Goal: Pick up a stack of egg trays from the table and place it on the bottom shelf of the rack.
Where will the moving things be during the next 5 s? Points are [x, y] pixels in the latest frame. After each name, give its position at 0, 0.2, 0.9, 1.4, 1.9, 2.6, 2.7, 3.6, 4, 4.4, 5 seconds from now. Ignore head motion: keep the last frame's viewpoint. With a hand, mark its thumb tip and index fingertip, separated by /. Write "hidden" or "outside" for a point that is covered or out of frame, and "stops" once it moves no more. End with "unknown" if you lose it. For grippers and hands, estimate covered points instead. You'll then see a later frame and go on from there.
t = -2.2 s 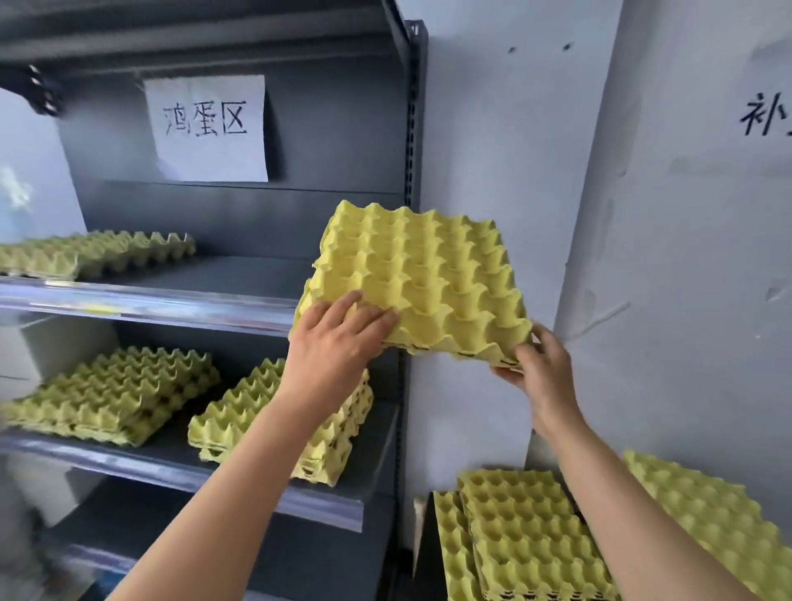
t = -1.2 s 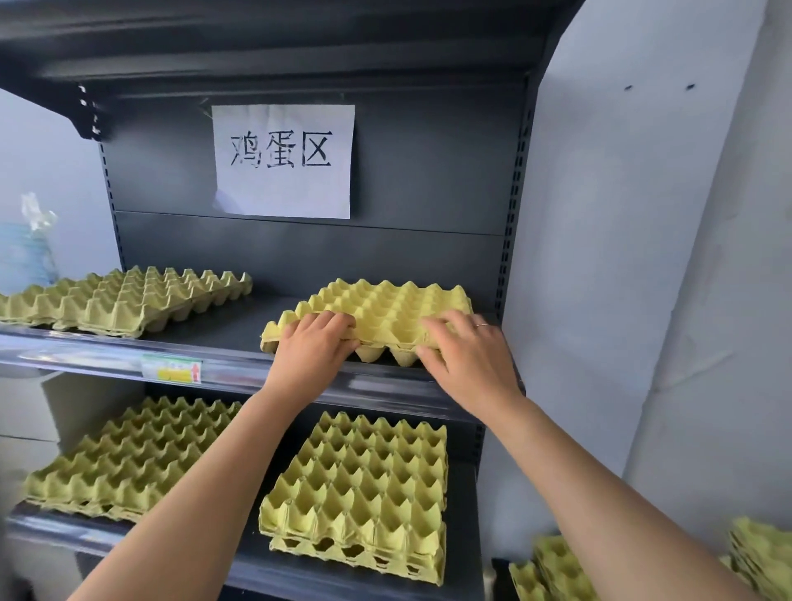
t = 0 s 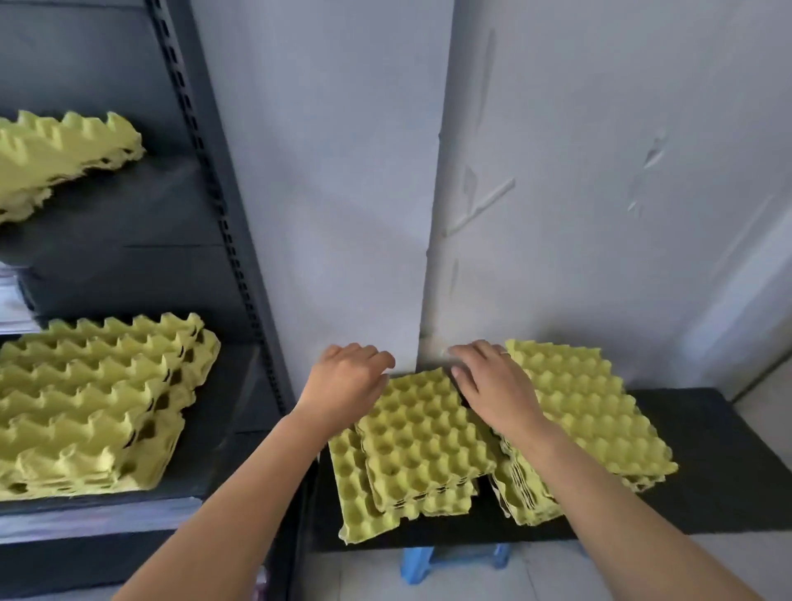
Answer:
yellow egg tray stack: [421, 434] [421, 434] [412, 430] [414, 431] [417, 416] [413, 356] [395, 366] [27, 384] [34, 380] outside [10, 394]
left hand: [383, 377]/[383, 380] [408, 406]/[414, 398] [424, 499]/[432, 452] [424, 490]/[426, 455] [413, 491]/[421, 455] [389, 462]/[404, 401] [372, 485]/[387, 417] outside outside outside/[20, 406] [271, 385]/[279, 386]
right hand: [456, 366]/[451, 350] [464, 401]/[459, 381] [471, 448]/[480, 438] [473, 438]/[485, 435] [476, 422]/[479, 421] [501, 393]/[514, 373] [490, 403]/[499, 379] [93, 398]/[142, 387] [114, 397]/[162, 386] [93, 380]/[130, 356] [361, 380]/[363, 362]

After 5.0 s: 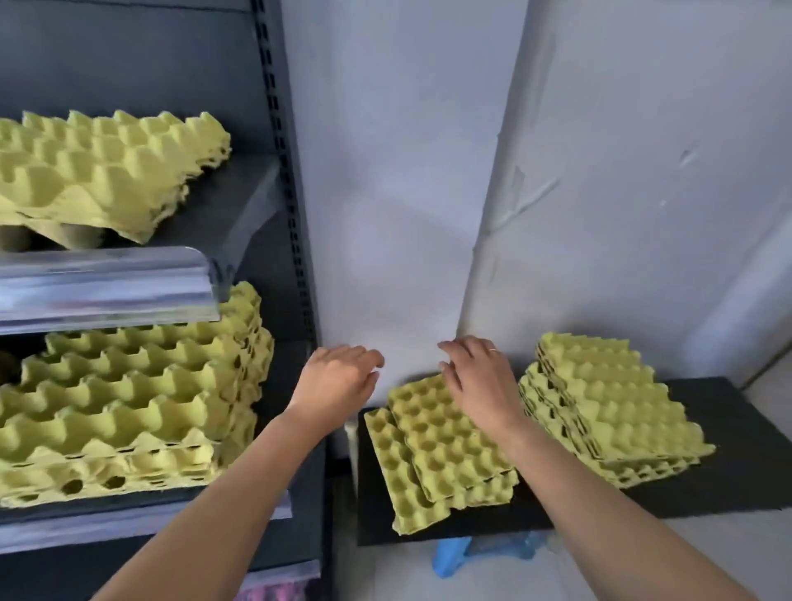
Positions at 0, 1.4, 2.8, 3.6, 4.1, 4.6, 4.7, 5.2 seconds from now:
yellow egg tray stack: [445, 436] [449, 430] [453, 392] [115, 431] outside outside outside outside
left hand: [370, 375]/[372, 377] [475, 477]/[469, 448] [458, 529]/[481, 464] outside outside outside outside outside
right hand: [445, 370]/[445, 353] [510, 438]/[517, 433] [581, 447]/[583, 416] [113, 574]/[175, 494] outside outside outside outside

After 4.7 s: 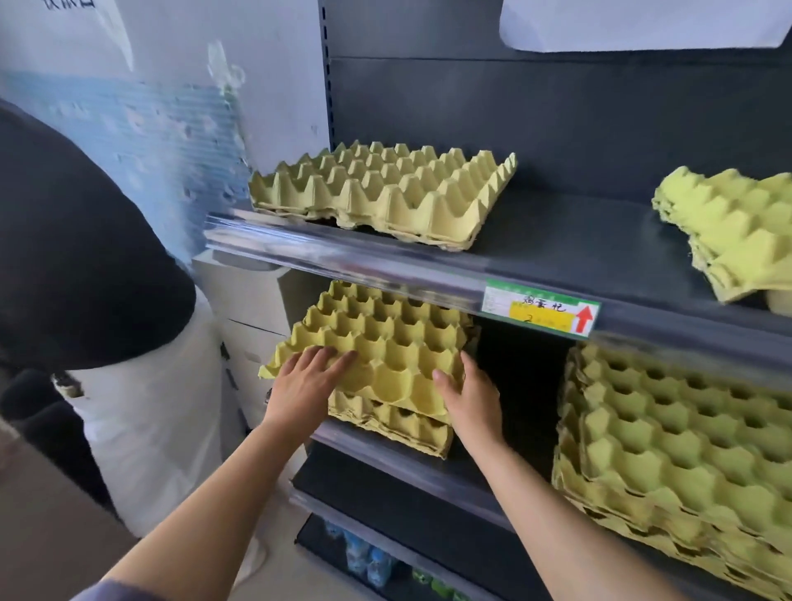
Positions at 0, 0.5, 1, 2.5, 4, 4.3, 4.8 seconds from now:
yellow egg tray stack: [375, 347] [374, 352] [417, 367] stops
left hand: [315, 393]/[349, 350] [350, 381]/[347, 366] [505, 407]/[511, 397] outside outside outside outside
right hand: [433, 368]/[462, 348] [420, 380]/[447, 363] [576, 422]/[574, 401] outside outside outside outside

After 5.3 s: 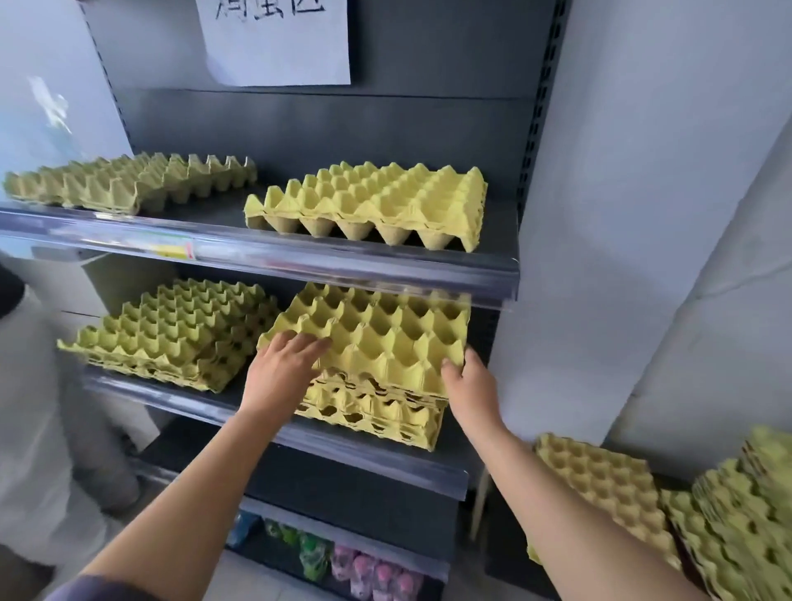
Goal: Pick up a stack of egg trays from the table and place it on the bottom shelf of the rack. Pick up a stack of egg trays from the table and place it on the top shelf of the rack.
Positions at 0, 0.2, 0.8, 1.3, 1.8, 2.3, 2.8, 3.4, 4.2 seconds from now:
yellow egg tray stack: [375, 337] [357, 328] [352, 328] [358, 334] [358, 334] hidden hidden hidden hidden
yellow egg tray stack: [773, 465] [773, 465] [773, 465] [773, 465] [773, 465] [773, 465] [773, 465] outside outside
left hand: [308, 392]/[321, 353] [298, 369]/[309, 337] [333, 358]/[334, 344] [475, 346]/[477, 340] outside/[791, 430] outside outside outside outside
right hand: [448, 358]/[464, 345] [426, 338]/[438, 331] [408, 344]/[430, 328] [546, 354]/[543, 345] outside outside outside outside outside

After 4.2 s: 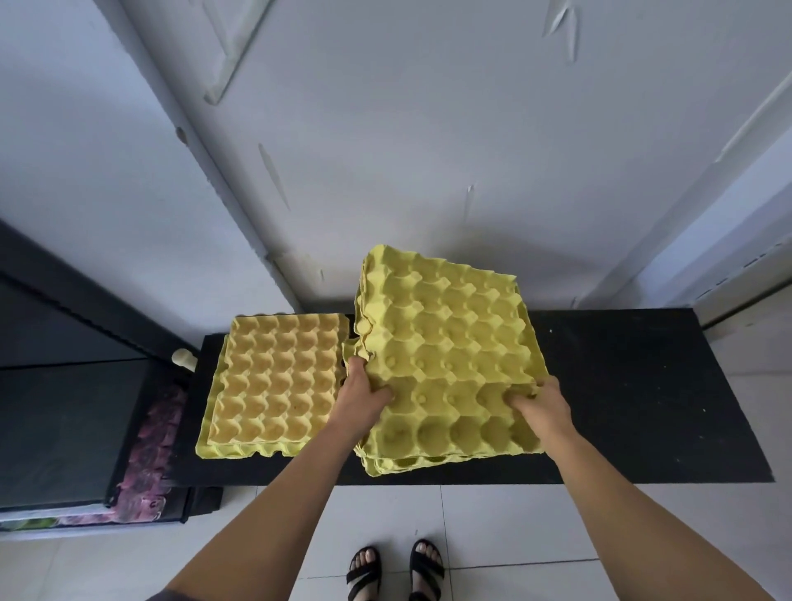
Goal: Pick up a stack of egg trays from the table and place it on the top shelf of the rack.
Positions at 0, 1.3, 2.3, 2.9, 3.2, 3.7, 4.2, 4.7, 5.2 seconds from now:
yellow egg tray stack: [448, 357] [442, 378] [444, 357] [459, 342] [467, 355] [484, 339] [542, 306] [496, 335] [478, 350]
left hand: [390, 387]/[370, 372] [394, 397]/[374, 381] [394, 444]/[381, 435] [402, 447]/[391, 444] [420, 446]/[382, 369] [408, 453]/[396, 392] [414, 453]/[398, 394] [408, 438]/[396, 375] [393, 419]/[384, 361]
right hand: [506, 403]/[528, 386] [454, 450]/[460, 449] [471, 422]/[483, 418] [502, 409]/[500, 410] [505, 422]/[502, 416] [551, 432]/[524, 416] [623, 407]/[596, 390] [558, 422]/[541, 407] [533, 426]/[519, 418]

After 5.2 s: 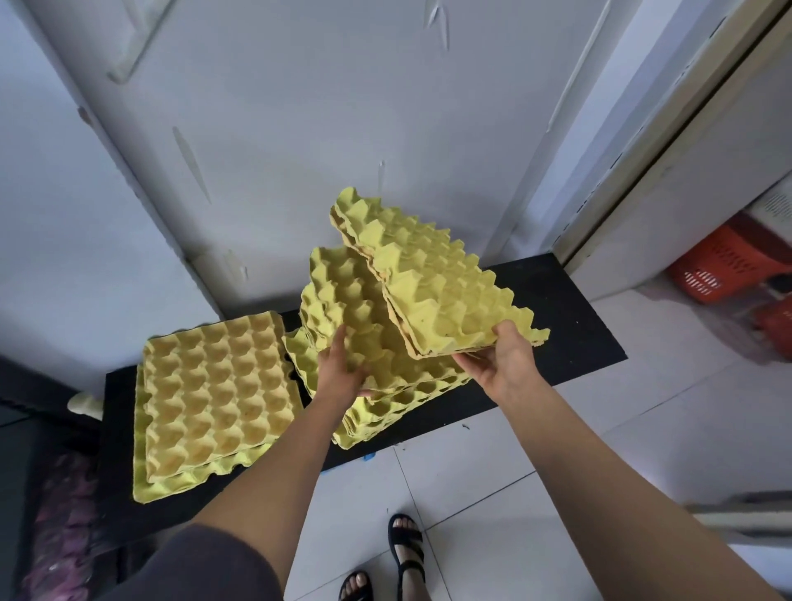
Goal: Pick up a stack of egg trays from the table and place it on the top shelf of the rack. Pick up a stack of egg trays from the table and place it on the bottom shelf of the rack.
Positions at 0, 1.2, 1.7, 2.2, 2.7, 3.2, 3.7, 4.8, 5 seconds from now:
yellow egg tray stack: [431, 279] [80, 368] hidden hidden hidden hidden hidden hidden hidden
left hand: [368, 366]/[345, 319] outside unknown
right hand: [484, 328]/[471, 328] [420, 287]/[421, 269] unknown

